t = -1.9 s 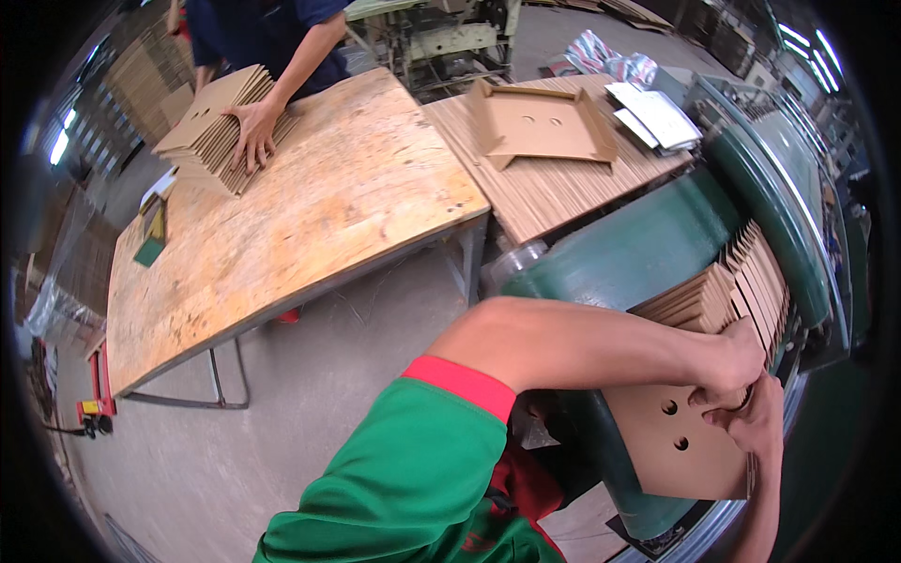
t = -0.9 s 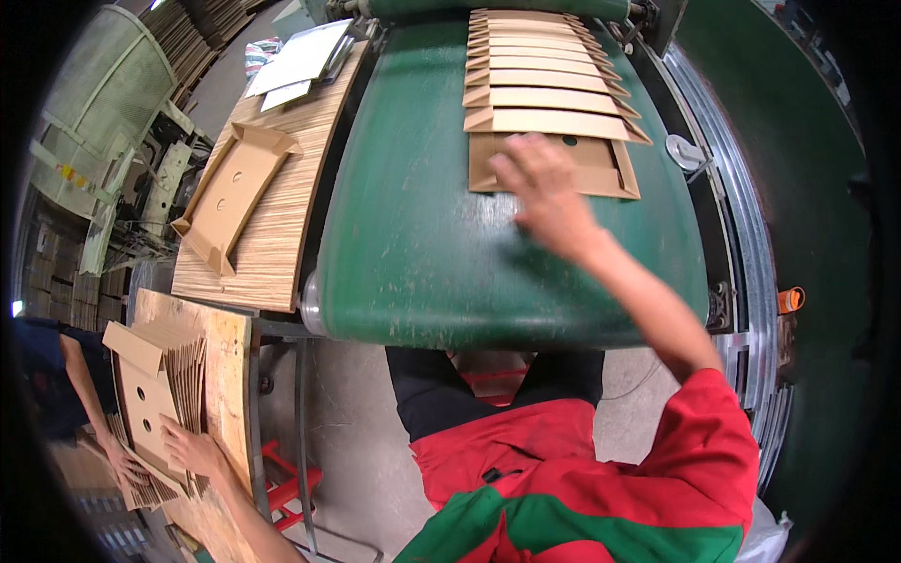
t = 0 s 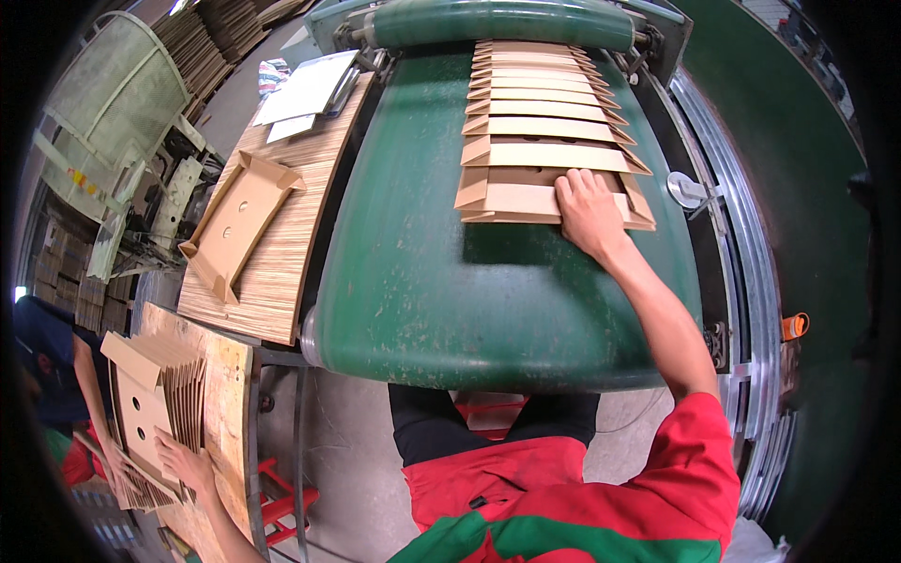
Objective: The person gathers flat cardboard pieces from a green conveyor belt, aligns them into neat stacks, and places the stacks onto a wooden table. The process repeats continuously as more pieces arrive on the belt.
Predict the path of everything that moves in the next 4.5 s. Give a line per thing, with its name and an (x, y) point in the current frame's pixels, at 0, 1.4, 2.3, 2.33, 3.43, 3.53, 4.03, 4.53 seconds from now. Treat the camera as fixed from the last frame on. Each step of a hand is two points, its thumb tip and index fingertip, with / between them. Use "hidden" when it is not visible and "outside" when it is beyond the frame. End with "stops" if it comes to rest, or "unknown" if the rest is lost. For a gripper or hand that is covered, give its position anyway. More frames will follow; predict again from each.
stack of folded brown cardboard trays: (549, 162) (526, 141) (552, 148) (554, 148) (548, 170) (546, 174) (544, 182) (547, 188)
left hand: (195, 453)/(151, 428) (197, 457)/(153, 433) (528, 233)/(550, 159) (527, 226)/(549, 156) (539, 246)/(555, 187) (540, 252)/(557, 196) (545, 276)/(562, 212) (551, 264)/(565, 212)
right hand: (566, 207)/(566, 192) (559, 226)/(540, 142) (567, 219)/(570, 211) (569, 216)/(572, 209) (538, 125)/(559, 96) (533, 136)/(555, 124) (517, 138)/(557, 128) (551, 125)/(544, 113)

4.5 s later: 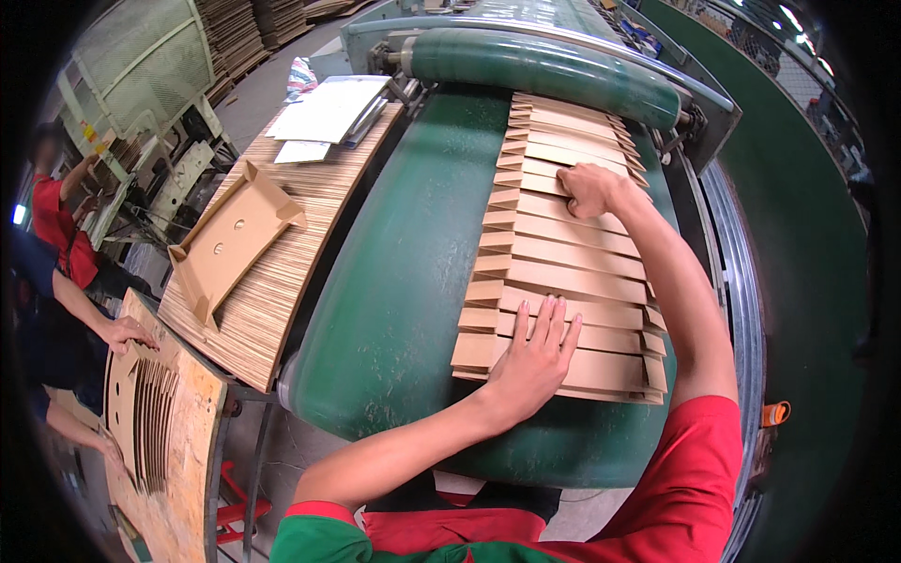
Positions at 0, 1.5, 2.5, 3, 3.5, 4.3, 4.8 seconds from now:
stack of folded brown cardboard trays: (563, 289) (556, 361) (550, 403) (293, 347) hidden (77, 435) (102, 409)
left hand: (548, 360)/(575, 313) (509, 436)/(568, 375) (396, 482)/(403, 287) unknown
right hand: (577, 204)/(572, 189) (515, 227)/(569, 242) (559, 460)/(569, 313) (307, 434)/(334, 291) (51, 389)/(78, 381) (92, 391)/(116, 403) (414, 400)/(421, 357)

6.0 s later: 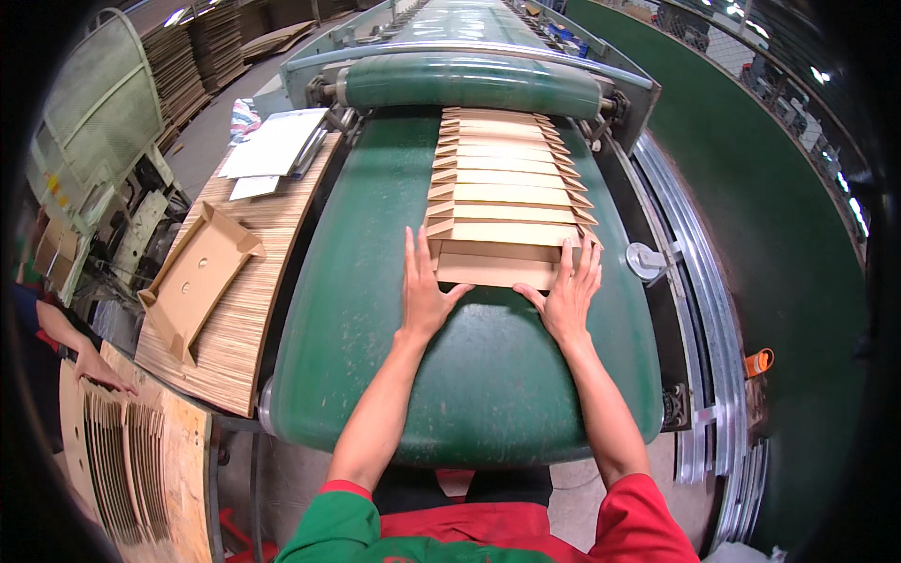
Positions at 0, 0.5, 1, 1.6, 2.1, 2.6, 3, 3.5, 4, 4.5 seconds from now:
stack of folded brown cardboard trays: (507, 211) (509, 205) (514, 219) (508, 195) (506, 199) (506, 193) (506, 205) (506, 201) (504, 199) (506, 226)
left hand: (468, 285)/(419, 230) (471, 267)/(437, 215) (454, 285)/(460, 226) (452, 247)/(463, 198) (462, 257)/(469, 204) (462, 254)/(468, 205) (463, 259)/(471, 216) (462, 251)/(469, 209) (461, 257)/(469, 211) (461, 290)/(470, 239)
right hand: (515, 288)/(568, 240) (531, 264)/(592, 225) (531, 293)/(600, 237) (518, 252)/(566, 200) (472, 180)/(489, 140) (478, 151)/(499, 115) (521, 208)/(537, 168) (490, 272)/(508, 206) unknown

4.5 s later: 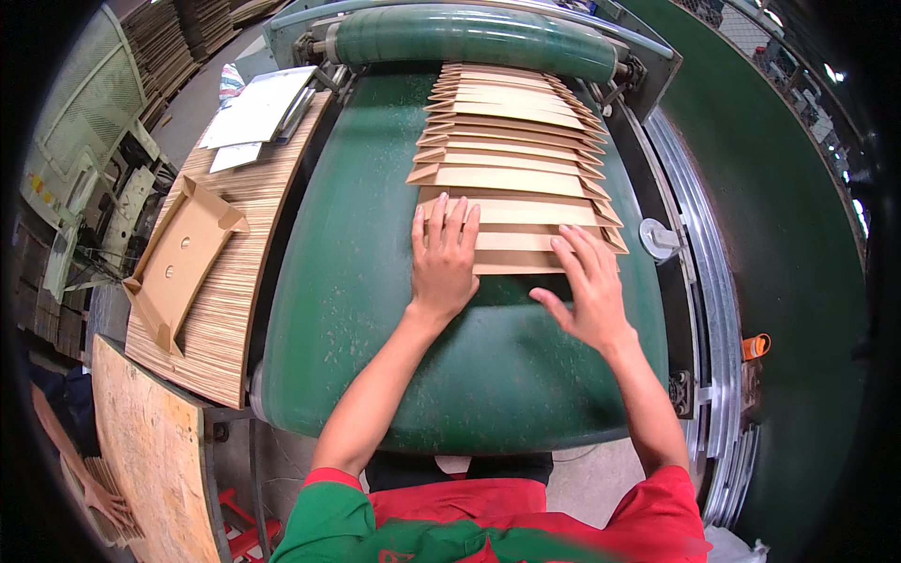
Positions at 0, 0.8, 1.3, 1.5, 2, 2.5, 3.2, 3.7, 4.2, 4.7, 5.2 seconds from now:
stack of folded brown cardboard trays: (514, 194) (514, 201) (514, 203) (512, 211) (514, 232) (515, 244) (515, 269) (512, 264) (505, 395) (526, 285) (529, 302)
left hand: (463, 263)/(474, 208) (481, 271)/(514, 197) (486, 272)/(507, 218) (487, 275)/(507, 222) (492, 301)/(509, 246) (492, 317)/(512, 257) (499, 339)/(520, 283) (511, 318)/(519, 276) (498, 482)/(503, 453) (494, 336)/(526, 199) (519, 395)/(507, 235)
right hand: (539, 289)/(558, 239) (540, 274)/(537, 253) (517, 203)/(522, 175) (512, 189)/(528, 144) (496, 207)/(520, 165) (493, 217)/(523, 201) (522, 205)/(523, 191) (515, 192)/(503, 176) (532, 298)/(505, 280) (466, 187)/(490, 164) (516, 221)/(547, 211)

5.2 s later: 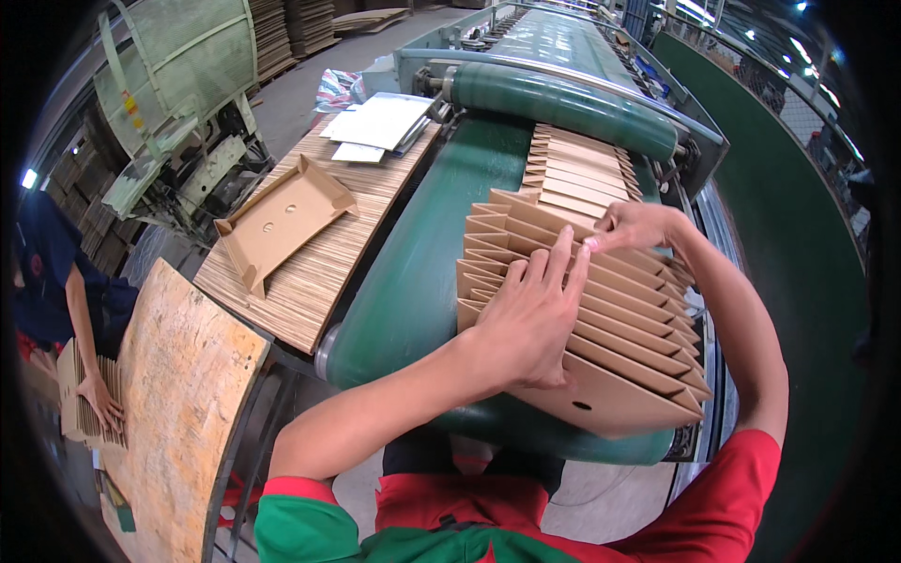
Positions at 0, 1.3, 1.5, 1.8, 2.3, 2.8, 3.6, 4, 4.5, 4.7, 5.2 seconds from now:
stack of folded brown cardboard trays: (580, 310) (148, 332) (137, 351) (159, 339) (147, 352) (143, 369) hidden hidden hidden hidden (169, 372)
stack of folded brown cardboard trays: (581, 169) (581, 169) (581, 169) (581, 169) (574, 242) (575, 241) (560, 193) (558, 204) (556, 217) (555, 223) (571, 237)
left hand: (562, 373)/(577, 250) (154, 372)/(127, 329) (157, 395)/(132, 368) (174, 397)/(149, 373) (164, 411)/(130, 376) (167, 426)/(120, 386) (545, 227)/(564, 193) unknown
right hand: (581, 251)/(602, 254) (191, 338)/(167, 327) (164, 386)/(145, 374) (344, 417)/(327, 409) (579, 320)/(584, 285) (592, 286)/(594, 257) (555, 282)/(576, 256) (598, 401)/(618, 391) (600, 426)/(618, 413) (594, 452)/(612, 440) (603, 430)/(610, 412)

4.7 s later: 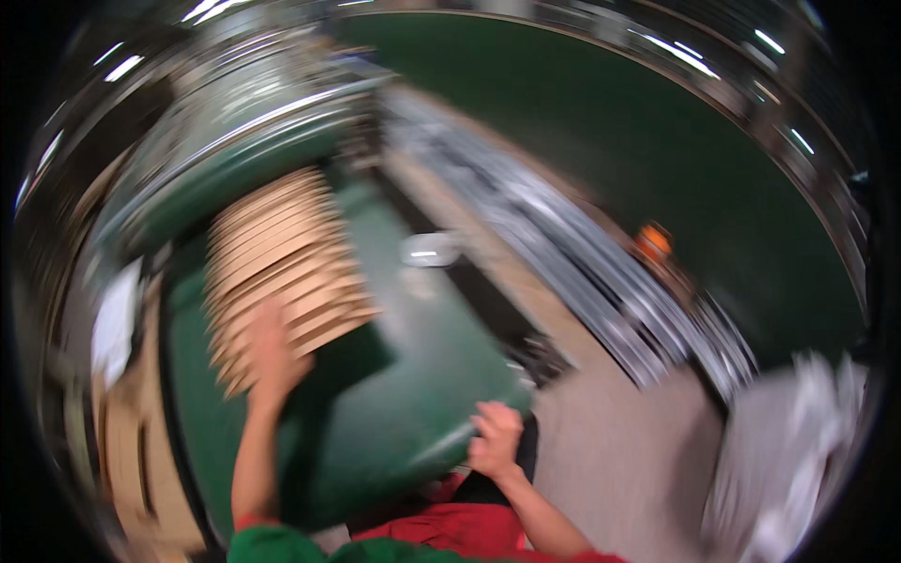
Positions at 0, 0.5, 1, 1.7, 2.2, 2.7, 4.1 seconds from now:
stack of folded brown cardboard trays: (284, 279) (262, 302) (258, 330) (259, 333) (266, 361) (279, 361) (291, 356)
left hand: (292, 350)/(275, 301) (309, 341)/(289, 290) (296, 365)/(275, 318) (306, 368)/(290, 329) (314, 392)/(298, 354) (320, 396)/(303, 362) (328, 389)/(311, 357)
right hand: (471, 437)/(474, 417) (449, 423)/(436, 406) (336, 356)/(314, 336) (338, 367)/(322, 349) (294, 344)/(290, 319) (290, 307)/(297, 294) (297, 270)/(294, 267)

